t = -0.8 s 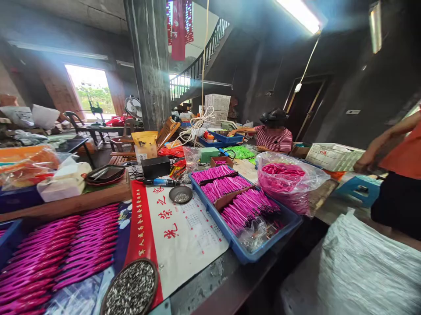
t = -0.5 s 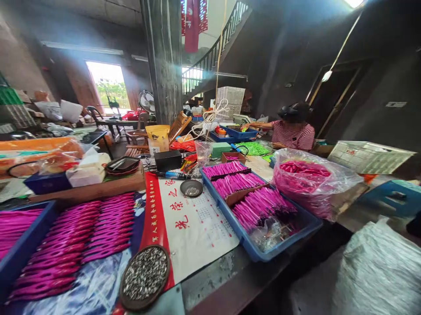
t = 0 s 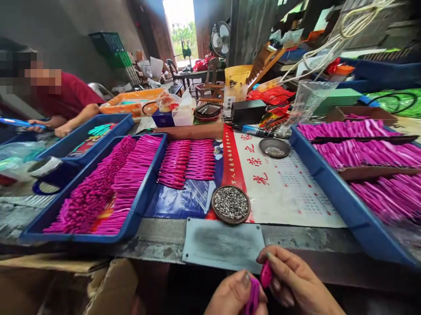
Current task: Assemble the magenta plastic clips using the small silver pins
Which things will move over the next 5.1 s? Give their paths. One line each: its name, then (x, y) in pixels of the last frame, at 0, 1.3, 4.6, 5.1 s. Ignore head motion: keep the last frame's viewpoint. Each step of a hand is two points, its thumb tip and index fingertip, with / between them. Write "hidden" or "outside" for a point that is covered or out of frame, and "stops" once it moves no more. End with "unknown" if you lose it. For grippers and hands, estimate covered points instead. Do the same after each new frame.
magenta plastic clip handles: (253, 296) (257, 289) (232, 262) (235, 265)
magenta plastic clip tip: (266, 274) (264, 262) (232, 239) (236, 243)
left hand: (246, 270)/(262, 295) (256, 263)/(264, 284) (226, 239)/(239, 255) (231, 244)/(238, 259)
right hand: (267, 253)/(259, 265) (254, 242)/(273, 263) (244, 241)/(244, 251) unknown

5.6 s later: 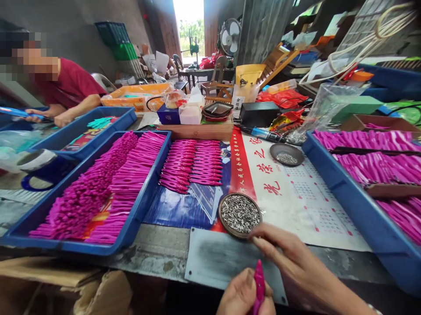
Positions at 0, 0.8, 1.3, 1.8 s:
magenta plastic clip handles: (246, 293) (238, 290) (234, 278) (230, 267)
magenta plastic clip tip: (247, 264) (239, 259) (235, 250) (231, 241)
right hand: (254, 238)/(249, 245) (240, 213)/(241, 222) (235, 210)/(232, 217) (242, 209)/(245, 219)

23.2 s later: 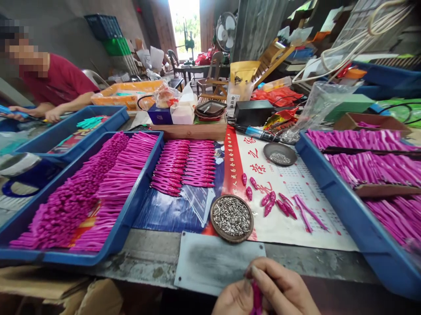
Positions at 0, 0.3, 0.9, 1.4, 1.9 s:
magenta plastic clip handles: (257, 307) (249, 306) (243, 300) (235, 287) (236, 273)
magenta plastic clip tip: (256, 290) (252, 280) (244, 272) (236, 261) (246, 264)
left hand: (247, 275)/outside (243, 272)/(263, 294) (237, 268)/(253, 282) (229, 260)/(243, 275) (243, 276)/(240, 275)
right hand: (252, 268)/(253, 291) (247, 258)/(246, 277) (238, 247)/(239, 265) (230, 238)/(231, 256) (242, 230)/(235, 242)

